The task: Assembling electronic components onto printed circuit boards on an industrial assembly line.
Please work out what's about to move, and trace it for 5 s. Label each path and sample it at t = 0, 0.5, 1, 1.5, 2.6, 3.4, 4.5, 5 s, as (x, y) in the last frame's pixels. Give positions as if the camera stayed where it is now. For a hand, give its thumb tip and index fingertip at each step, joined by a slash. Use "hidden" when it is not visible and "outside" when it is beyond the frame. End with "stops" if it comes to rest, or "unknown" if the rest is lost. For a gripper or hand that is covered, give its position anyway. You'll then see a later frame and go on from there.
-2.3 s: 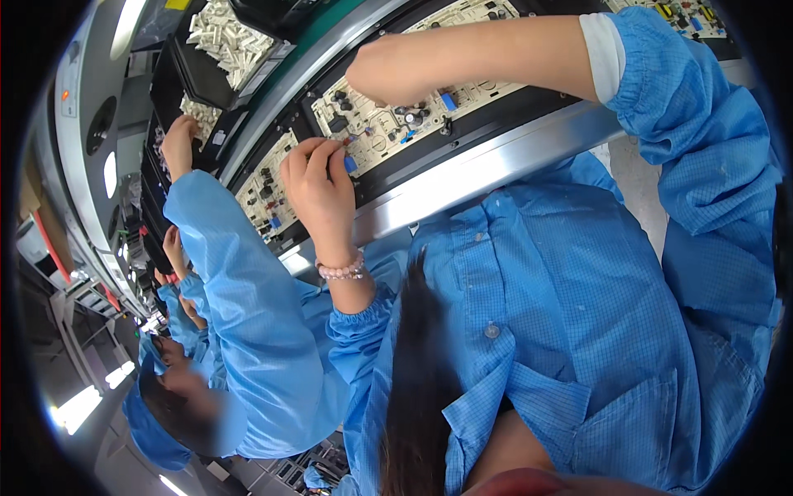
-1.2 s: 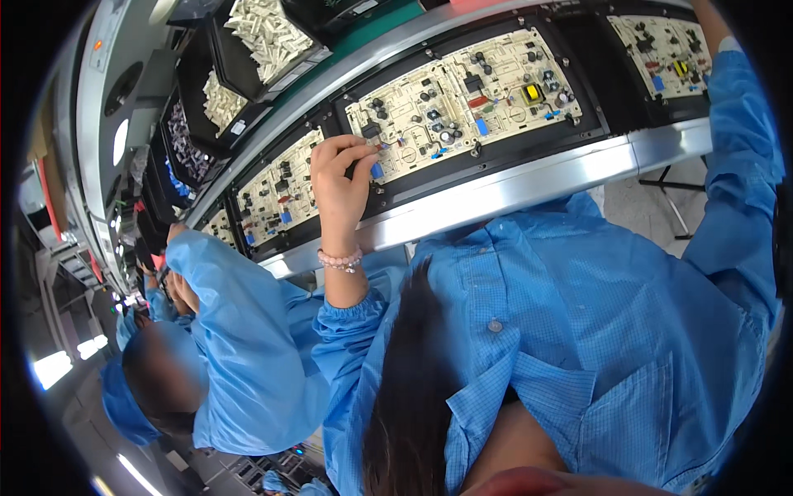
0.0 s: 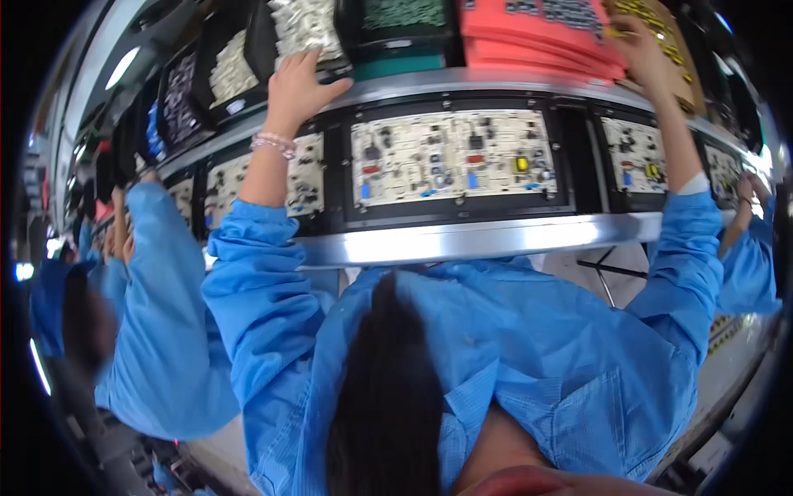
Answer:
yellow and black transformer: (612, 32) (490, 104) (437, 122) (435, 156) (434, 163) (429, 168) hidden (424, 170)
small white plastic connector: hidden hidden (292, 81) (290, 103) (263, 135) (257, 153) (242, 153) (244, 142)
left hand: (340, 77)/(317, 50) (308, 65)/(312, 56) (292, 88)/(295, 70) (288, 112)/(285, 96) (259, 144)/(255, 134) (253, 155)/(251, 155) (237, 157)/(236, 156) (239, 144)/(237, 142)
right hand: (606, 34)/(611, 22) (497, 126)/(473, 82) (437, 132)/(420, 116) (437, 172)/(420, 154) (438, 172)/(430, 158) (438, 173)/(422, 162) (415, 164)/(412, 156) (430, 179)/(418, 174)

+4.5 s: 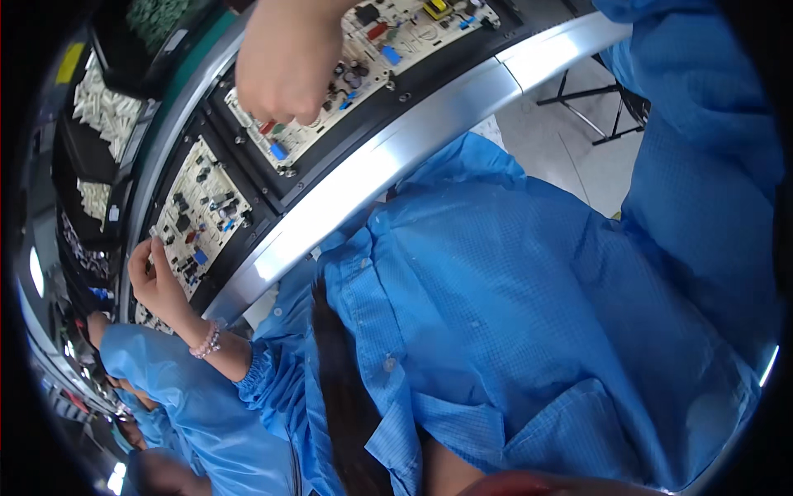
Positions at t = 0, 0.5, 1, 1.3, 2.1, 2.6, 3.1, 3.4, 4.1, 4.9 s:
small white plastic connector: (155, 232) (147, 223) (156, 253) hidden hidden hidden hidden hidden hidden hidden
small grey finned heat sink: hidden hidden hidden hidden hidden (152, 94) (186, 172) (192, 173) hidden hidden
left hand: (154, 240)/(154, 240) (144, 229)/(143, 228) (158, 255)/(157, 257) (169, 264)/(167, 267) (175, 217)/(173, 216) (176, 217)/(171, 220) (178, 214)/(176, 214) (146, 174)/(142, 173) (153, 49)/(164, 36) (144, 95)/(148, 60)
right hand: (308, 91)/(299, 85) (335, 92)/(317, 97) outside outside outside (159, 96)/(153, 97) (193, 167)/(179, 175) (193, 172)/(185, 180) (208, 184)/(205, 185) (204, 192)/(202, 189)

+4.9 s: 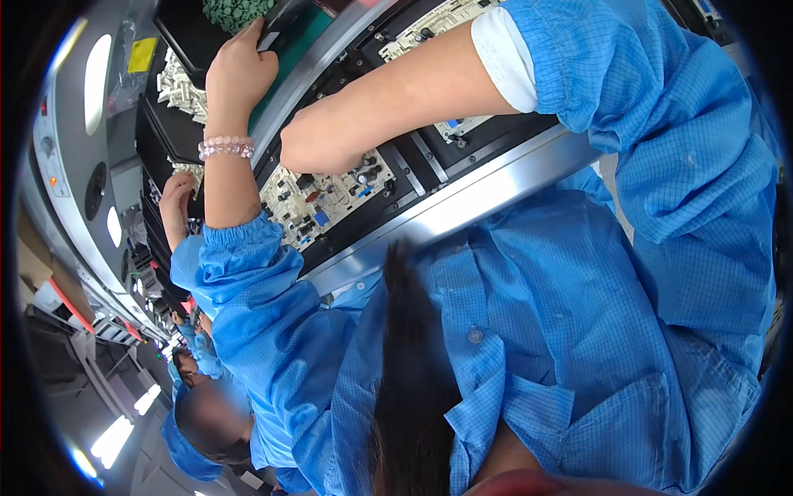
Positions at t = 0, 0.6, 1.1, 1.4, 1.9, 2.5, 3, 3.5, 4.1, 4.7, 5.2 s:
small green disc component: hidden hidden (242, 69) (246, 118) (276, 193) (315, 199) (314, 195) (324, 185) (324, 183) (320, 177) (319, 187)
left hand: (260, 51)/(262, 17) (267, 47)/(252, 37) (242, 74)/(233, 74) (247, 131)/(241, 125) (275, 198)/(269, 193) (310, 209)/(307, 204) (313, 205)/(311, 199) (319, 196)/(316, 189) (322, 194)/(317, 189) (320, 192)/(317, 185) (316, 203)/(312, 194)
right hand: (334, 155)/(330, 152) (340, 148)/(332, 147) (346, 145)/(343, 144) (347, 148)/(350, 153) (360, 142)/(357, 144) (362, 140)/(353, 144) (352, 129)/(343, 123) unknown

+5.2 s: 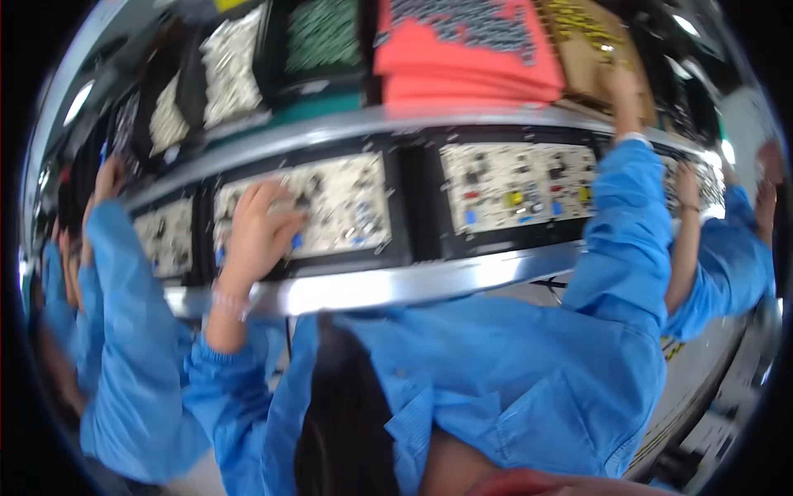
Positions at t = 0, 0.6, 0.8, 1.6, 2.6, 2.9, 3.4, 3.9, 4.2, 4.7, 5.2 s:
yellow and black transformer: hidden (536, 27) (500, 45) (298, 201) (284, 253) (301, 229) (329, 226) (332, 224) stops
left hand: (293, 229)/(296, 220) (297, 225)/(298, 221) (302, 221)/(304, 216) (310, 221)/(308, 217) (219, 115)/(221, 112) (221, 133)/(220, 126) (213, 139)/(214, 127) (210, 140)/(211, 121) (205, 145)/(206, 125) (186, 136)/(190, 123) (196, 187)/(199, 169)
right hand: (595, 60)/(610, 53) outside (467, 9)/outside (322, 206)/(303, 185) (320, 231)/(305, 212) (335, 222)/(320, 192) (363, 219)/(345, 208) (365, 216)/(350, 206) (367, 216)/(358, 207) (363, 211)/(355, 196) (490, 51)/(495, 36)

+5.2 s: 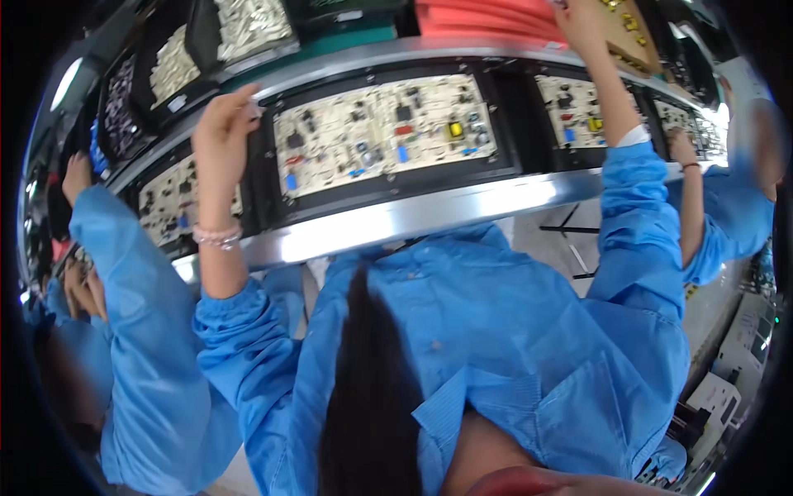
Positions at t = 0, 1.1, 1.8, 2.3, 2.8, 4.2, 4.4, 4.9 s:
small white plastic connector: (254, 109) (271, 134) (272, 140) hidden hidden hidden hidden hidden
small grey finned heat sink: hidden hidden (462, 53) (407, 109) (402, 103) (352, 130) (348, 136) hidden
small green disc component: hidden hidden hidden hidden hidden (284, 31) outside (266, 88)
left hand: (247, 110)/(252, 88) (270, 134)/(263, 132) (275, 144)/(269, 138) (309, 4)/outside (331, 3)/(322, 4) (283, 35)/(282, 24) (287, 6)/outside (259, 90)/(262, 71)
right hand: (552, 5)/outside (494, 42)/(493, 25) (465, 64)/(465, 46) (427, 119)/(402, 100) (408, 103)/(373, 87) (369, 126)/(351, 130) (373, 129)/(352, 134) (366, 131)/(359, 129)

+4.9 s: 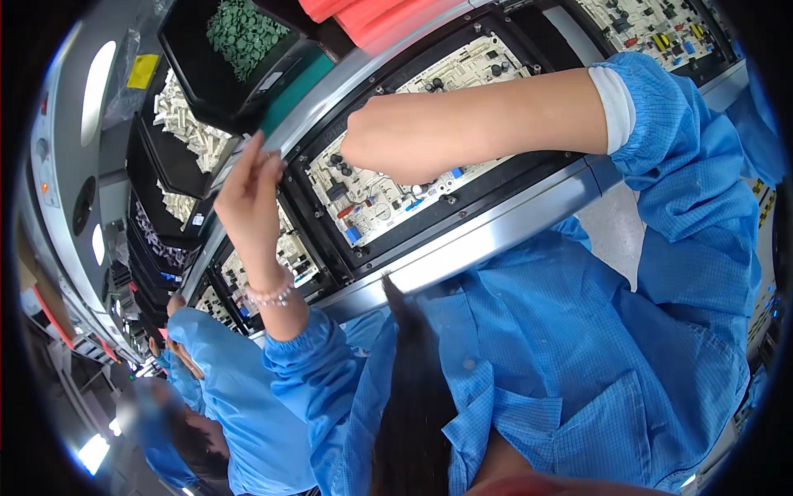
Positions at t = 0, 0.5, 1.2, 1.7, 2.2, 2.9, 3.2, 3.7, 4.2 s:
small green disc component: (275, 153) (324, 236) (351, 207) (353, 200) hidden hidden hidden hidden hidden
left hand: (269, 160)/(260, 139) (317, 243)/(313, 232) (346, 219)/(342, 214) (347, 210)/(344, 206) (346, 210)/(345, 201) (354, 203)/(352, 199) (353, 196)/(351, 189) (347, 204)/(342, 202) (343, 202)/(340, 202)
right hand: (400, 154)/(393, 154) (407, 153)/(398, 154) (407, 150)/(395, 148) (405, 153)/(395, 152) (404, 152)/(393, 147) (408, 150)/(400, 146) (414, 146)/(401, 144) (410, 147)/(403, 139) (407, 143)/(402, 133)

